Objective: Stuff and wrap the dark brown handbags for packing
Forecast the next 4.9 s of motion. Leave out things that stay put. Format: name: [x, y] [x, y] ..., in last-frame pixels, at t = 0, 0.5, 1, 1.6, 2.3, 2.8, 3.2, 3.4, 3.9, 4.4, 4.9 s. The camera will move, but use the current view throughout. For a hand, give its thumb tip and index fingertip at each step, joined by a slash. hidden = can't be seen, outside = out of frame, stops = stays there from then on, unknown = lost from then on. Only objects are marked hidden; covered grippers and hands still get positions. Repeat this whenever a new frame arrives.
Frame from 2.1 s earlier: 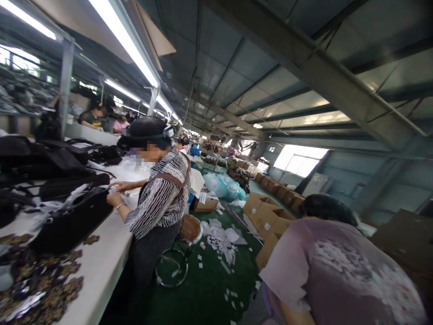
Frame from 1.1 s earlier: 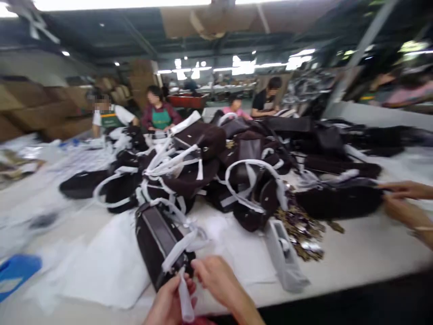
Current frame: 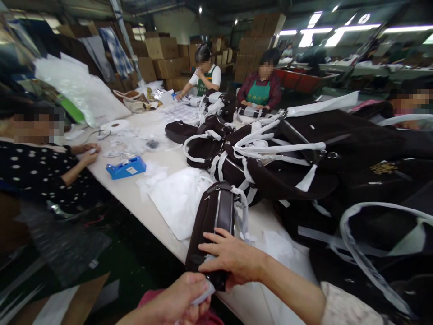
dark brown handbag with white-wrapped straps: [214, 232] [221, 240] [266, 251] [260, 240] [259, 241] [260, 240] [261, 242] [261, 240] stops
left hand: [215, 277]/[208, 294] [219, 288]/[205, 306] [236, 265]/[224, 267] [217, 252]/[218, 249] [216, 247]/[219, 253] [222, 245]/[218, 249] [218, 244]/[222, 241] [222, 243]/[224, 243] [218, 248]/[222, 243] [218, 240]/[222, 238] [219, 242]/[218, 247]
right hand: [222, 289]/[201, 272] [216, 320]/[209, 285] [231, 282]/[230, 257] [225, 259]/[226, 243] [232, 265]/[227, 246] [227, 253]/[226, 247] [227, 252]/[226, 245] [227, 253]/[226, 244] [230, 249]/[226, 244] [227, 242]/[226, 237] [224, 250]/[225, 248]

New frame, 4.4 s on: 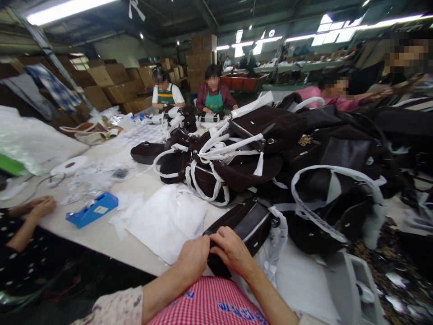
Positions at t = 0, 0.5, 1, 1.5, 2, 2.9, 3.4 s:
left hand: [202, 249]/[207, 246] [204, 251]/[203, 256] [207, 250]/[205, 255] [207, 242]/[205, 255] [208, 246]/[208, 258] [208, 251]/[206, 262] [205, 256]/[209, 262]
right hand: [212, 248]/[209, 243] [207, 257]/[209, 254] [210, 250]/[206, 253] [213, 243]/[211, 252] [218, 243]/[213, 240] [208, 257]/[211, 257] [212, 254]/[213, 254]

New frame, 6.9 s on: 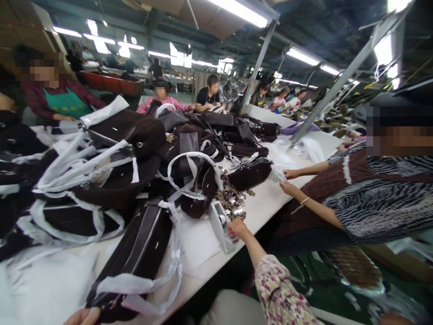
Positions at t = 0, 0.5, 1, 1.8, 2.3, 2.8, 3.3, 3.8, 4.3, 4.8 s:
dark brown handbag with white-wrapped straps: hidden hidden [133, 259] [122, 262] [122, 265] [128, 261] [127, 261] [131, 261] stops
small piece of clear tape: hidden [235, 243] [199, 283] [97, 320] hidden hidden hidden hidden hidden hidden
right hand: [223, 223]/[226, 228] [235, 239]/[237, 245] [188, 288]/[191, 293] [99, 313]/[106, 320] [102, 314]/[107, 322] [108, 324]/[119, 312] outside/[121, 308] outside/[132, 310] outside [104, 307]/[97, 297]

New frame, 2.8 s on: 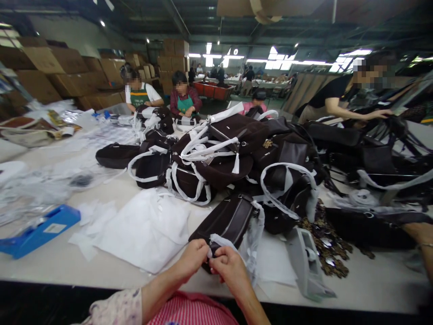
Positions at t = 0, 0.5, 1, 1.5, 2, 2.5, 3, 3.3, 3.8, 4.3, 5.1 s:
left hand: [209, 250]/[206, 255] [206, 250]/[205, 254] [213, 253]/[212, 261] [212, 255]/[209, 260] [206, 252]/[205, 255] [202, 252]/[200, 247] [199, 252]/[196, 248] [199, 258]/[194, 247] [198, 259]/[187, 240] [196, 257]/[188, 242] [199, 247]/[203, 254]
right hand: [211, 260]/[216, 258] [210, 258]/[220, 256] [219, 264]/[227, 264] [212, 262]/[218, 268] [208, 246]/[206, 237] [209, 242]/[206, 231] [204, 242]/[199, 225] [206, 246]/[197, 227] [201, 242]/[187, 246] [197, 243]/[194, 257] [197, 223]/[199, 230]

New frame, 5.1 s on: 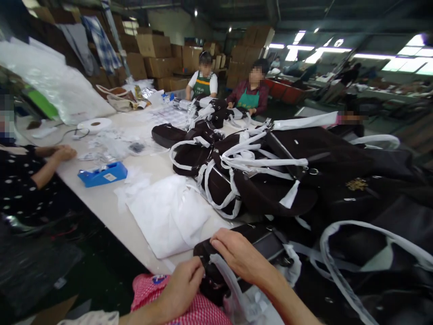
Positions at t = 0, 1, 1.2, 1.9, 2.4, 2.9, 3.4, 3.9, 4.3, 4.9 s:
left hand: [206, 267]/[209, 276] [217, 270]/[207, 278] [218, 272]/[206, 276] [220, 273]/[205, 276] [216, 266]/[206, 272] [213, 249]/[203, 259] [211, 267]/[201, 278] [208, 273]/[205, 265] [204, 269]/[204, 262] [205, 263]/[200, 265]
right hand: [214, 241]/[214, 250] [217, 279]/[210, 284] [217, 289]/[210, 291] [215, 295]/[207, 287] [214, 281]/[212, 261] [211, 267]/[206, 255] [212, 270]/[210, 256] [215, 272]/[210, 248] [212, 273]/[210, 244] [207, 255]/[203, 260]

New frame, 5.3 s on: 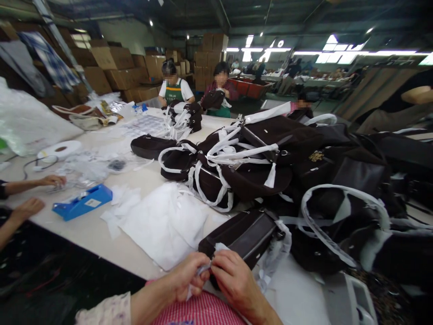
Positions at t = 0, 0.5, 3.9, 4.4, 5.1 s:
dark brown handbag with white-wrapped straps: [240, 242] [238, 240] [133, 127] stops
dark brown handbag with white-wrapped straps and tassel: [254, 176] [254, 176] [248, 171] [240, 174] [248, 191]
left hand: [214, 262]/[206, 267] [214, 264]/[210, 269] [228, 166]/[231, 164] [256, 200]/[257, 202] [251, 142]/[279, 121]
right hand: [218, 272]/[209, 272] [210, 267]/[208, 264] unknown

